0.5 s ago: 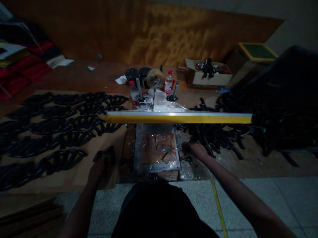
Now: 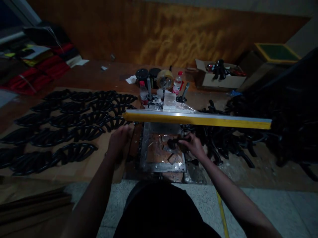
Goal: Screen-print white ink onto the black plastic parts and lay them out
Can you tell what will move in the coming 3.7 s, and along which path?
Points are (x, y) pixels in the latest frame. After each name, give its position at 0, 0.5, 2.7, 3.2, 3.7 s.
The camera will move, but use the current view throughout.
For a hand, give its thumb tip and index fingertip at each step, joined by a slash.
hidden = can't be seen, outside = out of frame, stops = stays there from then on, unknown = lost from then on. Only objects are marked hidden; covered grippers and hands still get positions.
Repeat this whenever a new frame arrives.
hinged screen-printing frame with yellow edge: (184, 116) (174, 143) (188, 118) (188, 118) (176, 143)
curved black plastic handle: (174, 143) hidden (110, 153) (110, 154) (109, 156)
curved black plastic handle: hidden hidden (186, 145) (168, 142) hidden
left hand: (126, 127)/(130, 132) (143, 138)/(147, 136) (121, 156)/(122, 157) (118, 140)/(120, 143) (141, 136)/(148, 135)

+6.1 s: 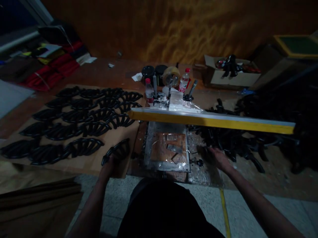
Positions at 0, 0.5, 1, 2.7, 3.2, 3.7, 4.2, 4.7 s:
hinged screen-printing frame with yellow edge: (191, 117) (191, 115) (174, 143) (190, 114) stops
curved black plastic handle: hidden (107, 157) (107, 157) (107, 157) (107, 157) (107, 157) (106, 157) (101, 153)
curved black plastic handle: (209, 151) (167, 142) hidden (170, 143) (136, 152) (104, 161) (104, 163) (101, 157)
curved black plastic handle: hidden hidden hidden hidden hidden (191, 130) (167, 143) (153, 146)
right hand: (209, 155)/(204, 151) (171, 147)/(165, 143) (187, 123)/(189, 114) (175, 145)/(175, 141) (199, 137)/(196, 139) (190, 135)/(189, 132) (172, 142)/(169, 141) (153, 147)/(150, 149)

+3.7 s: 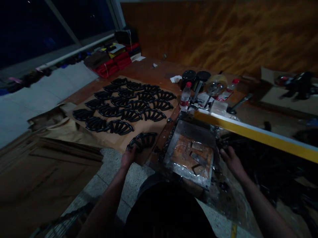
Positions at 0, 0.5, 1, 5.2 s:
curved black plastic handle: (153, 139) (153, 138) (154, 137) (157, 131)
curved black plastic handle: (148, 139) (149, 139) (149, 138) (152, 130)
curved black plastic handle: (143, 140) (144, 139) (143, 137) (148, 128)
curved black plastic handle: (138, 141) (137, 142) (135, 138) (143, 127)
curved black plastic handle: (132, 145) (131, 146) (129, 140) (139, 128)
curved black plastic handle: (222, 146) (192, 150) (180, 149) hidden
left hand: (138, 147)/(137, 149) (154, 145)/(146, 140) (152, 145)/(147, 139) unknown
right hand: (220, 151)/(219, 148) (198, 152)/(194, 149) (178, 149)/(173, 150) (239, 179)/(235, 176)

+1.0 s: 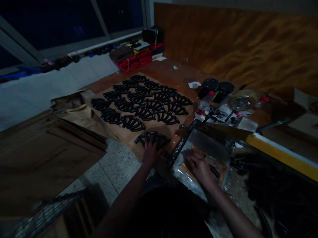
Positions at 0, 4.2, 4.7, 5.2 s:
hinged screen-printing frame with yellow edge: (258, 142) (258, 142) (258, 142) (227, 173)
curved black plastic handle: (165, 141) (169, 135) stops
curved black plastic handle: (160, 141) (164, 133) stops
curved black plastic handle: (154, 139) (159, 131) stops
curved black plastic handle: (148, 138) (155, 129) stops
curved black plastic handle: (141, 139) (151, 128) stops
curved black plastic handle: (189, 159) hidden hidden (154, 151)
curved black plastic handle: hidden (254, 206) (220, 173) hidden
right hand: (190, 159)/(184, 159) (253, 208)/(248, 203) (226, 180)/(219, 171) (261, 178)/(249, 173)

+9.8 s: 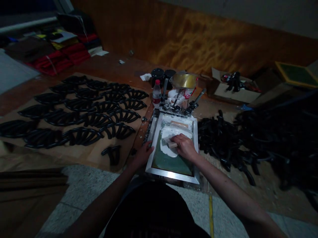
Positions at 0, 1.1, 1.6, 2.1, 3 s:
hinged screen-printing frame with yellow edge: (175, 145) (175, 145) (175, 145) (175, 145) (182, 147)
ink-covered squeegee: (170, 141) (184, 101) stops
curved black plastic handle: hidden (172, 144) (110, 149) (99, 156) (101, 157)
right hand: (178, 148)/(171, 145) (175, 147)/(175, 147) (204, 142)/(201, 141) (197, 141)/(196, 135) unknown

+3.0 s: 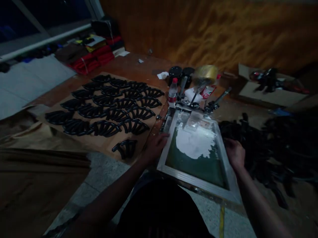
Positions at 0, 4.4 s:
hinged screen-printing frame with yellow edge: (197, 149) (206, 130)

